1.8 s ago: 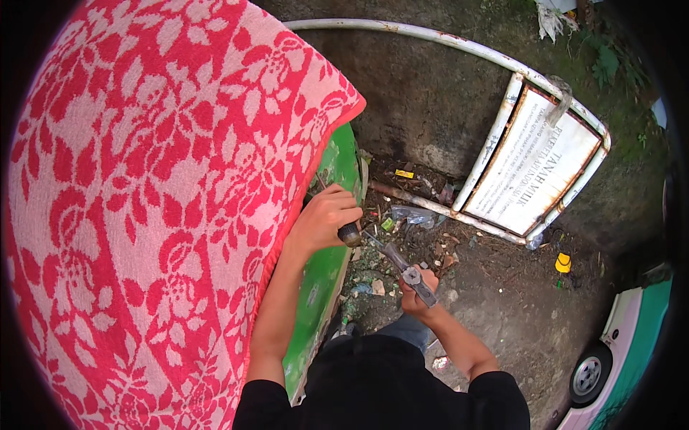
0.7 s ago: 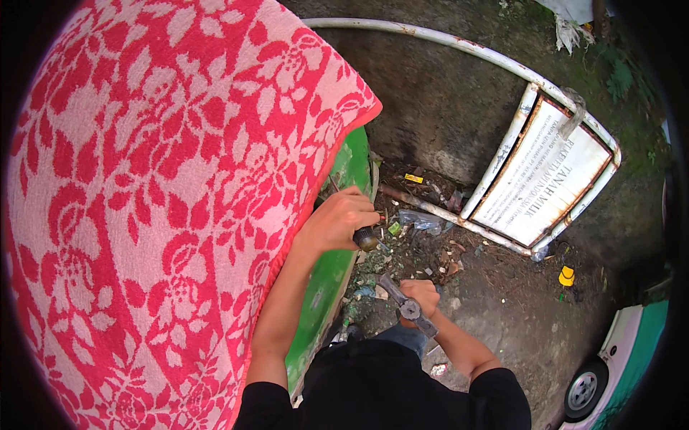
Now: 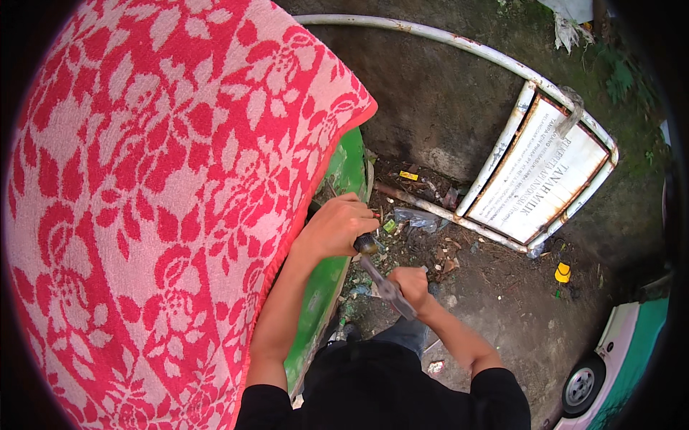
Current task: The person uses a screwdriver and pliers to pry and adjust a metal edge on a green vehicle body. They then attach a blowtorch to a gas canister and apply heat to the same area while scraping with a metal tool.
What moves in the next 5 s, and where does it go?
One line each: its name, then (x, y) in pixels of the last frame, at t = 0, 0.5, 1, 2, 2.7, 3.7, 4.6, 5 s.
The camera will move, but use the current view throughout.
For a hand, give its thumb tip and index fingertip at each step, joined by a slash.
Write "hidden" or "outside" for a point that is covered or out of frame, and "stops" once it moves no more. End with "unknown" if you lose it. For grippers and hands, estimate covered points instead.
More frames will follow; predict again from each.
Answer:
metal hammer with blue-grey wrapped handle: (401, 287) (418, 298) (415, 299) (422, 272) (449, 278) (425, 256) (437, 279) (430, 262)
left hand: (359, 243)/(365, 233) (363, 238)/(368, 228) (364, 235)/(363, 226) (369, 236)/(367, 227) (372, 232)/(368, 225) (368, 229)/(369, 220) (360, 237)/(368, 225) (363, 234)/(367, 226)
right hand: (386, 292)/(391, 289) (401, 295)/(400, 289) (398, 303)/(398, 299) (406, 279)/(412, 269) (431, 290)/(432, 271) (406, 270)/(421, 257) (425, 294)/(430, 282) (416, 274)/(427, 260)

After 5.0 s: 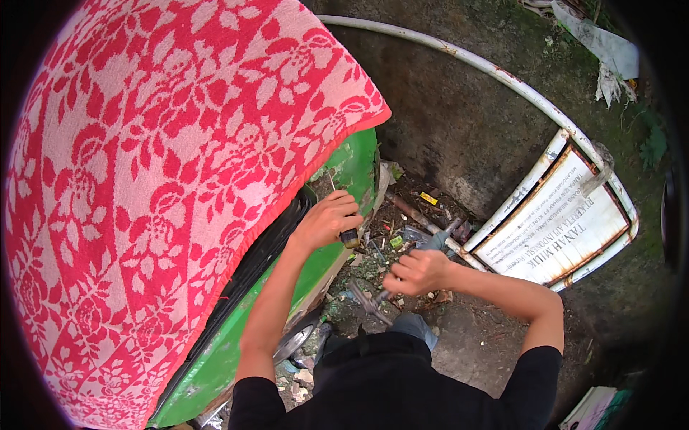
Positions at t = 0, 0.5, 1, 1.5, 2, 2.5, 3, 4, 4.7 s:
screwdriver with black and yellow handle: (343, 220) (345, 221) (345, 225) (345, 217) (325, 220) (333, 220) (363, 209) (339, 207) (340, 204)
metal hammer with blue-grey wrapped handle: (403, 275) (407, 283) (409, 280) (390, 284) (365, 322) (358, 309) (392, 295) (389, 315) (372, 300)
left hand: (348, 230)/(352, 224) (352, 231)/(351, 225) (348, 234)/(356, 227) (345, 232)/(355, 224) (332, 230)/(332, 223) (340, 229)/(341, 220) (372, 219)/(370, 206) (349, 218)/(344, 207) (349, 216)/(344, 206)
right hand: (385, 282)/(399, 272) (388, 301)/(402, 287) (387, 294)/(402, 283) (366, 293)/(384, 285) (356, 319)/(361, 320) (344, 305)/(349, 308) (383, 291)/(373, 297) (371, 292)/(375, 295) (357, 279)/(365, 283)

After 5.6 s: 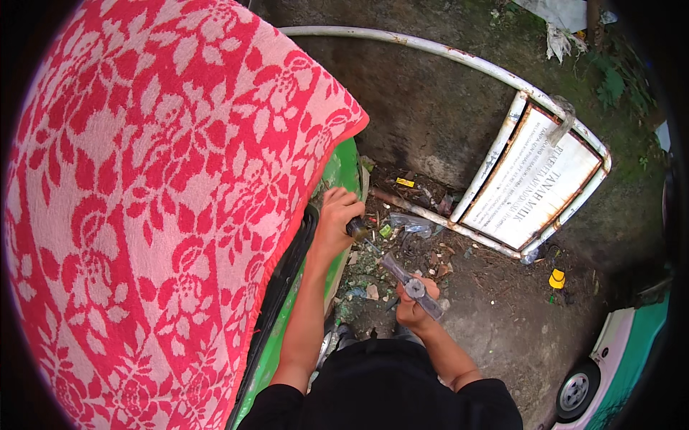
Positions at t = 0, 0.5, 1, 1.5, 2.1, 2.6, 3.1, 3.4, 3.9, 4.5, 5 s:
screwdriver with black and yellow handle: (348, 218) (349, 220) (348, 215) (356, 214) (344, 227) (336, 225) (334, 222) (342, 227) stops
metal hammer with blue-grey wrapped handle: (415, 293) (420, 284) (405, 291) (413, 286) (397, 289) (409, 281) (412, 249) (419, 277) (417, 247) (415, 249) (411, 258)
left hand: (360, 226)/(354, 217) (363, 226)/(356, 218) (359, 223)/(354, 214) (366, 221)/(361, 212) (359, 231)/(351, 225) (351, 221)/(342, 222) (350, 217)/(341, 216) (355, 227)/(349, 223) (358, 225)/(350, 223) (358, 222)/(351, 218) (350, 225)/(346, 218)
right hand: (396, 284)/(397, 289) (406, 279)/(403, 282) (388, 290)/(392, 287) (396, 284)/(399, 288) (382, 291)/(390, 284) (390, 307)/(391, 292) (385, 269)/(397, 252) (395, 302)/(408, 285) (394, 271)/(403, 253) (392, 271)/(401, 253) (385, 278)/(397, 261)

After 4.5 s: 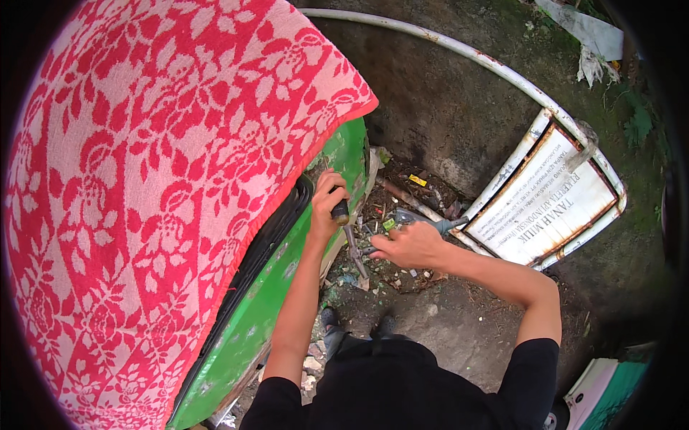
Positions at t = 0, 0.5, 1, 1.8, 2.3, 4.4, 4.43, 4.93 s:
metal hammer with blue-grey wrapped handle: (401, 241) (393, 249) (379, 266) (400, 268) (412, 246) (408, 233) (409, 236) (411, 254)
right hand: (373, 258)/(385, 243) (363, 264)/(379, 250) (353, 272)/(368, 260) (374, 278)/(387, 271) (398, 273)/(402, 260) (387, 256)/(394, 246) (389, 260)/(396, 249) (399, 271)/(402, 260)

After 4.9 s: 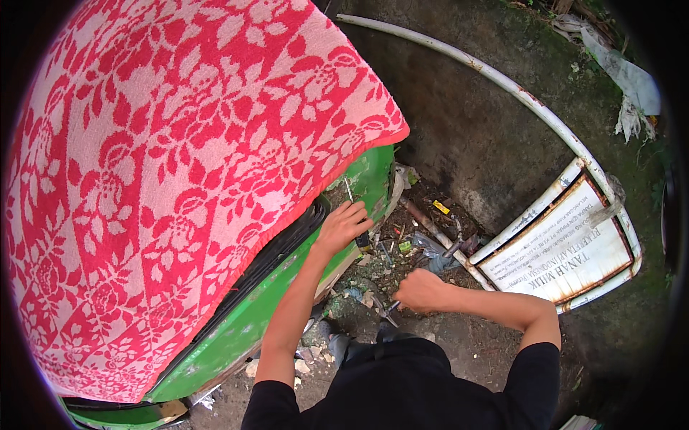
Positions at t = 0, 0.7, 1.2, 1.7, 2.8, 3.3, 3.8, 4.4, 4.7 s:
screwdriver with black and yellow handle: (357, 221) (373, 225) (378, 211) (381, 209) (415, 235) (429, 236) (422, 238) (373, 234) (342, 238)
metal hammer with blue-grey wrapped handle: (417, 286) (417, 281) (424, 291) (429, 293) (429, 269) (438, 272) (435, 274) (403, 271) (411, 248)
left hand: (361, 228)/(365, 221) (376, 234)/(383, 227) (380, 218)/(387, 210) (382, 218)/(392, 211) (356, 214)/(326, 185) (366, 208)/(346, 176) (374, 219)/(374, 199) (378, 232)/(377, 222) (346, 238)/(347, 230)
right hand: (401, 301)/(406, 290) (393, 290)/(403, 284) (399, 300)/(408, 295) (403, 298)/(410, 293) (415, 254)/(419, 241) (429, 253)/(434, 241) (422, 257)/(426, 245) (387, 257)/(389, 251) (405, 224)/(400, 223)

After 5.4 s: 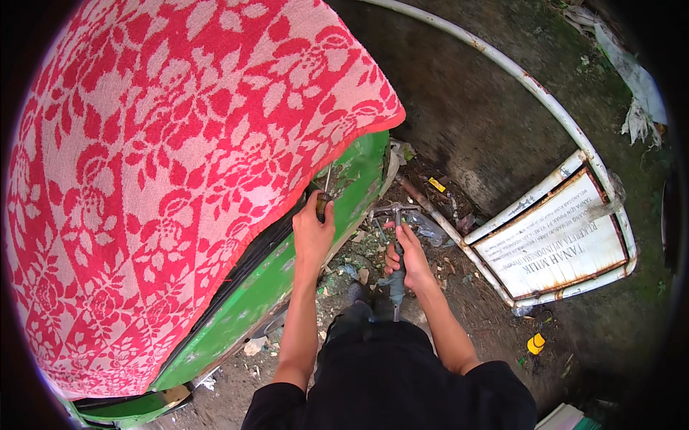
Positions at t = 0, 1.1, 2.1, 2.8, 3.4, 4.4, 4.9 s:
screwdriver with black and yellow handle: (323, 202) (317, 214) (320, 226) (304, 156) (307, 157) (310, 158) (314, 160)
metal hammer with blue-grey wrapped handle: (398, 256) (397, 255) (364, 212) (373, 207) (371, 208) (388, 220) (365, 224)
left hand: (329, 205)/(319, 196) (324, 216)/(314, 205) (327, 229)/(322, 220) (312, 165)/(306, 149) (314, 166)/(308, 148) (317, 168)/(312, 148) (321, 172)/(316, 151)
right hand: (399, 228)/(386, 228) (397, 228)/(385, 229) (357, 185)/(352, 197) (363, 179)/(359, 192) (363, 180)/(358, 193) (387, 207)/(383, 183) (355, 212)/(357, 180)

